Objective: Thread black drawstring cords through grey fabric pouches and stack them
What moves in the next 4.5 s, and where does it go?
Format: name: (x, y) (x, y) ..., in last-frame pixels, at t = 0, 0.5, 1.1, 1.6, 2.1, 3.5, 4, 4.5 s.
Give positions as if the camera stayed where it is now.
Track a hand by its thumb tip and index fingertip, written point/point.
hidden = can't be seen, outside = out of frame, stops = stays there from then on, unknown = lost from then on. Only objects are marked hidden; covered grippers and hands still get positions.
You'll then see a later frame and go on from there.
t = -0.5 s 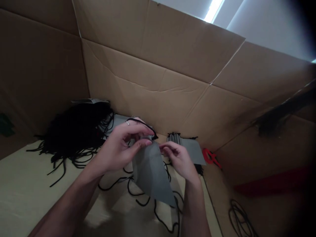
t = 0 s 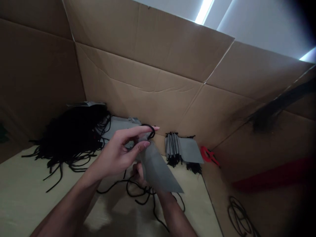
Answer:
grey fabric pouch: (158, 170) (157, 165) (170, 184) (166, 193) (126, 179) (176, 175) (175, 190) (176, 193)
black drawstring cord: (150, 130) (149, 136) (154, 141) (155, 141) (153, 132) (165, 154) (164, 160) (162, 164)
thin metal threading needle: hidden hidden hidden (177, 156) (216, 145) (172, 143) (167, 149) (165, 153)
left hand: (149, 142)/(156, 130) (149, 141)/(150, 139) (155, 143)/(155, 141) (150, 136)/(147, 135) (121, 115)/(123, 116) (162, 153)/(165, 154) (165, 158)/(166, 162) (167, 165)/(169, 168)

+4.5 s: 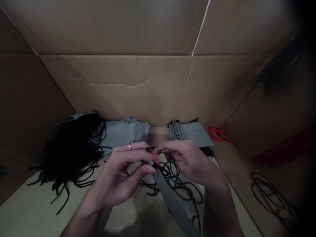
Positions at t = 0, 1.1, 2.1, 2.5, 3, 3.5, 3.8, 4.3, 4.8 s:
grey fabric pouch: (174, 201) (169, 195) (170, 191) (167, 192) (166, 191) (171, 196) (171, 195) (167, 194) (169, 182)
black drawstring cord: (156, 165) (160, 160) (156, 158) (160, 161) (156, 157) (156, 159) (157, 155) (158, 159) (159, 157)
left hand: (158, 166)/(161, 169) (156, 160)/(162, 162) (151, 157)/(156, 162) (150, 156)/(159, 162) (151, 157)/(158, 158) (152, 159)/(158, 160) (150, 158)/(158, 152) (150, 158)/(158, 157) (149, 155)/(154, 152)
right hand: (170, 150)/(159, 158) (160, 147)/(153, 151) (164, 155)/(150, 146) (160, 151)/(150, 151) (159, 150)/(157, 155) (160, 149)/(154, 144) (160, 151)/(152, 146) (157, 152)/(147, 151) (157, 147)/(152, 152)

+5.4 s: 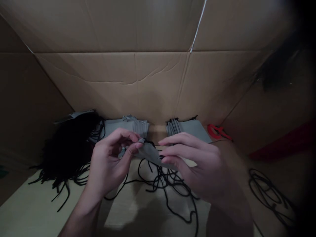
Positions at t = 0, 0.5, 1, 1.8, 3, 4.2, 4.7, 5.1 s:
grey fabric pouch: (150, 153) (151, 162) (156, 159) (154, 160) (150, 151) (151, 158) (151, 156) (153, 156)
left hand: (140, 142)/(138, 143) (141, 140)/(141, 143) (147, 144)/(148, 144) (147, 143)/(147, 145) (145, 143)/(146, 142) (146, 146)/(149, 146) (146, 146)/(150, 147) (149, 147)/(154, 149)
right hand: (163, 155)/(161, 159) (155, 148)/(152, 151) (163, 142)/(157, 144) (163, 147)/(159, 153) (170, 146)/(158, 153) (165, 148)/(159, 152) stops

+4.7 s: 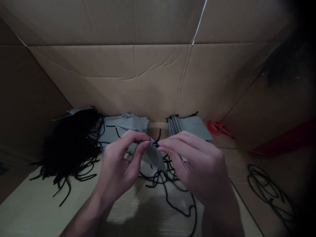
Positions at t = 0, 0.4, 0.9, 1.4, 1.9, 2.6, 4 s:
grey fabric pouch: (151, 153) (153, 153) (155, 157) stops

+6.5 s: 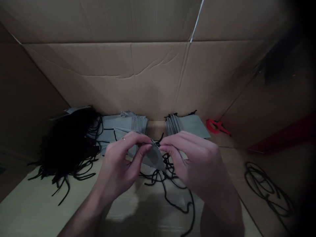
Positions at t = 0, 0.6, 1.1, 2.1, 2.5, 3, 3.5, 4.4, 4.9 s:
grey fabric pouch: (153, 157) (153, 152) (153, 152) (149, 161) (150, 153) (151, 154) (151, 154) (145, 169) (144, 166)
black drawstring cord: (158, 143) (158, 142) (158, 142) (153, 142) (156, 144) (157, 145) (157, 145) (156, 162) (155, 161)
thin metal threading needle: (165, 146) (166, 145) (166, 145) (167, 145) (163, 146) (164, 147) (164, 147) (156, 147) (151, 147)
right hand: (167, 143)/(161, 151) (166, 143)/(162, 150) (165, 143)/(161, 151) (156, 148)/(153, 152) (164, 145)/(158, 149) (163, 145)/(158, 150) (163, 146)/(157, 151) (151, 147)/(147, 151) (151, 149)/(148, 155)

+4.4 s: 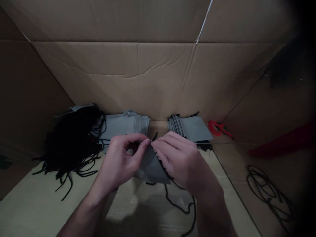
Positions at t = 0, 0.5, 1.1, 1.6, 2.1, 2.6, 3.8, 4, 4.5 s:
grey fabric pouch: (150, 168) (148, 165) (146, 169) (140, 185) (144, 177) (149, 158) (147, 150) stops
black drawstring cord: (160, 161) (159, 160) (155, 157) (154, 158) (158, 155) (158, 148) (160, 142) (161, 141) (167, 137)
thin metal threading needle: (160, 146) (156, 146) (155, 144) (153, 146) (159, 146) (160, 144) (158, 143) hidden hidden
left hand: (149, 141)/(151, 149) (151, 142)/(156, 146) (146, 139)/(147, 144) (147, 145)/(143, 151) (148, 146)/(150, 147) (148, 145)/(155, 145) (146, 141)/(157, 143) (147, 140)/(155, 142) (141, 139)/(150, 145)
right hand: (156, 146)/(151, 150) (156, 148)/(152, 154) (164, 143)/(160, 150) (163, 145)/(159, 152) (172, 143)/(164, 149) (169, 145)/(163, 149) (171, 140)/(164, 149) (177, 137)/(169, 145) (184, 135)/(173, 142)

